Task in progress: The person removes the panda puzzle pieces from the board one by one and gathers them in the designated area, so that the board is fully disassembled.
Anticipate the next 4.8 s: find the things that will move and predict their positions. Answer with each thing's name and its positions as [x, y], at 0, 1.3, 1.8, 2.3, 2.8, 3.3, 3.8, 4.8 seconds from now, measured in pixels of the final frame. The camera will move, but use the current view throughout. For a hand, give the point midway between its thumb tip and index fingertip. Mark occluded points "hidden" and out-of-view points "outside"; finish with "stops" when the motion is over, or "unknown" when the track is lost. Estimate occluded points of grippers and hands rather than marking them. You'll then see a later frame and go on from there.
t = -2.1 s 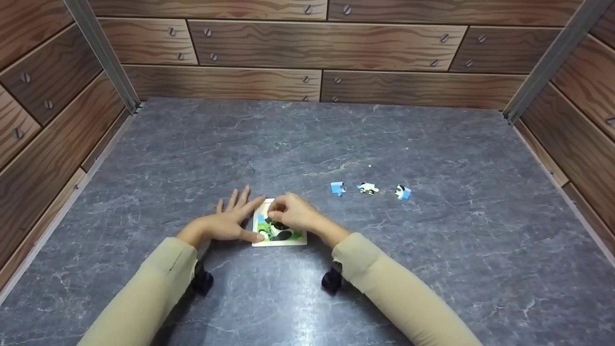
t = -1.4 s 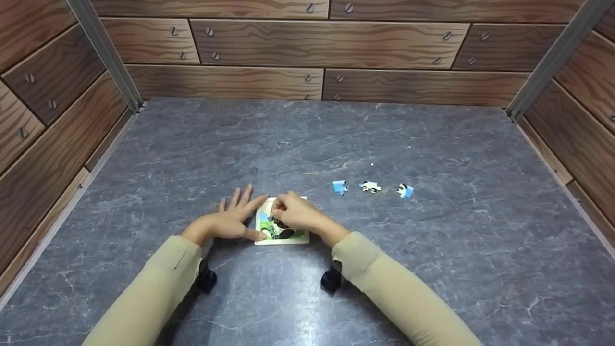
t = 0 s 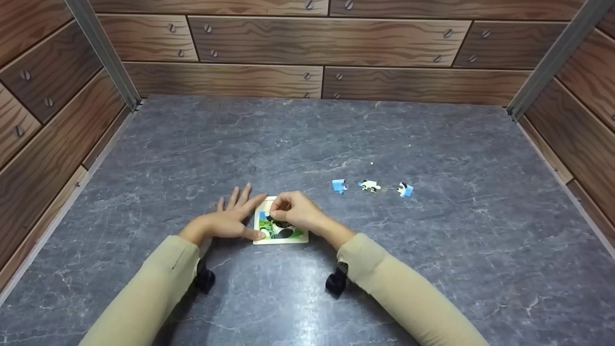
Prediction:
blue, green and black puzzle piece: [267, 217] [301, 207] [325, 205] [344, 211] [347, 213] stops
right hand: [283, 218] [314, 207] [339, 205] [356, 209] [359, 209] [355, 204] [333, 209] [297, 218]

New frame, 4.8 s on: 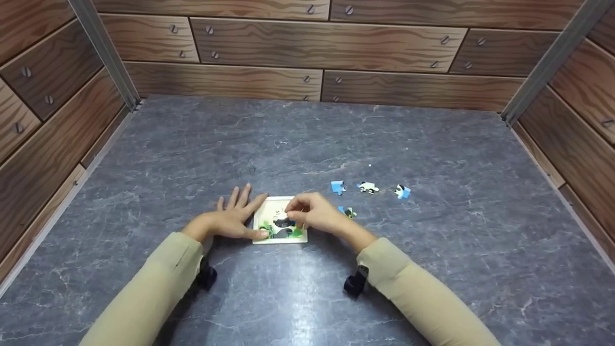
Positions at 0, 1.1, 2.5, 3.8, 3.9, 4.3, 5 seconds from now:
black and white puzzle piece: [281, 220] [280, 221] [281, 220] [288, 220] [291, 219] [306, 218] [342, 215]
right hand: [296, 218] [288, 217] [290, 213] [302, 215] [305, 214] [317, 211] [353, 211]

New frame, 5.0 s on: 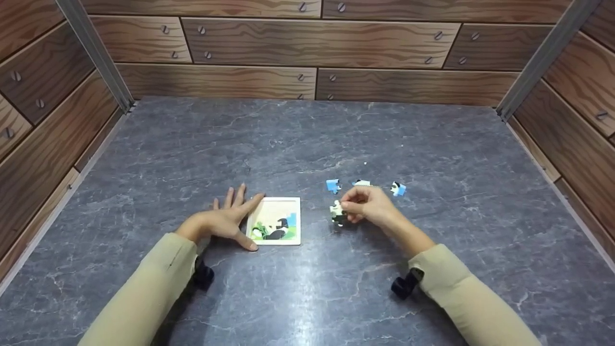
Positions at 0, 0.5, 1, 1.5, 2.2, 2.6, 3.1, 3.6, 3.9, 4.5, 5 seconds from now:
black and white puzzle piece: [337, 213] [366, 213] stops
right hand: [348, 209] [376, 209] [383, 210] [383, 208] [353, 214] [335, 216] [313, 218] [303, 221] stops

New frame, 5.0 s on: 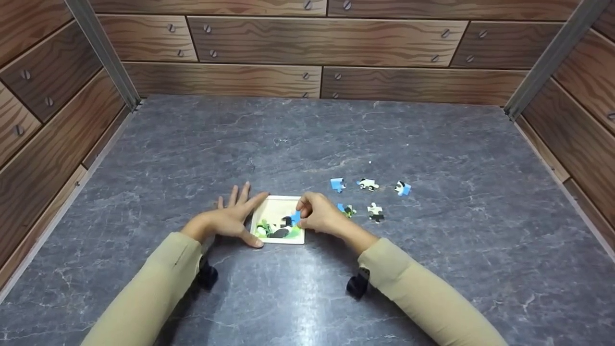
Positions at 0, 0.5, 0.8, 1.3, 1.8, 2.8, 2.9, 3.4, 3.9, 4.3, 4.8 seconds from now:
blue and black puzzle piece: [293, 218] [292, 219] [292, 218] [291, 218] [292, 218] [291, 219] [291, 219] [291, 219] [300, 215] [321, 212] [349, 209]
right hand: [307, 221] [309, 218] [308, 218] [307, 218] [307, 218] [306, 218] [306, 218] [306, 218] [315, 214] [335, 211] [362, 210]

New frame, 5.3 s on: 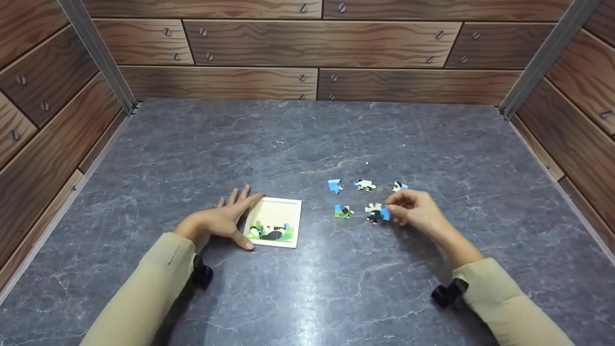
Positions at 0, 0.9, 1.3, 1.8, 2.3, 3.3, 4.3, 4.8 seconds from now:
blue and black puzzle piece: [381, 214] [404, 214] stops
right hand: [392, 210] [417, 209] [401, 208] [372, 209] [329, 216] [289, 227] [281, 228] [280, 230]

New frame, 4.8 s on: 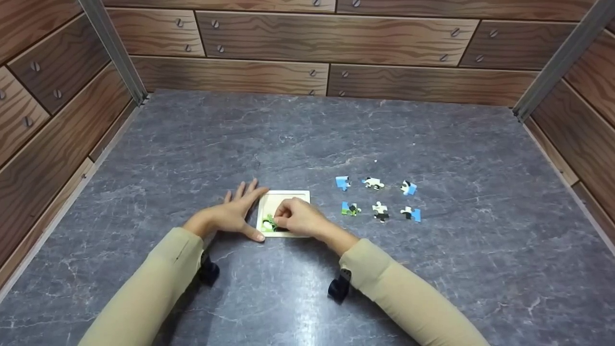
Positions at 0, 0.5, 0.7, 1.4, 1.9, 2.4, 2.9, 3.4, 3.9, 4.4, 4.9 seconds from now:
green and white corner puzzle piece: [269, 224] [269, 225] [269, 224] [270, 223] [269, 223] [271, 222] [281, 222] [299, 220] [326, 222] [348, 230] [353, 232]
right hand: [286, 225] [285, 222] [281, 220] [282, 219] [281, 219] [283, 218] [294, 216] [313, 216] [341, 220] [362, 229] [368, 231]

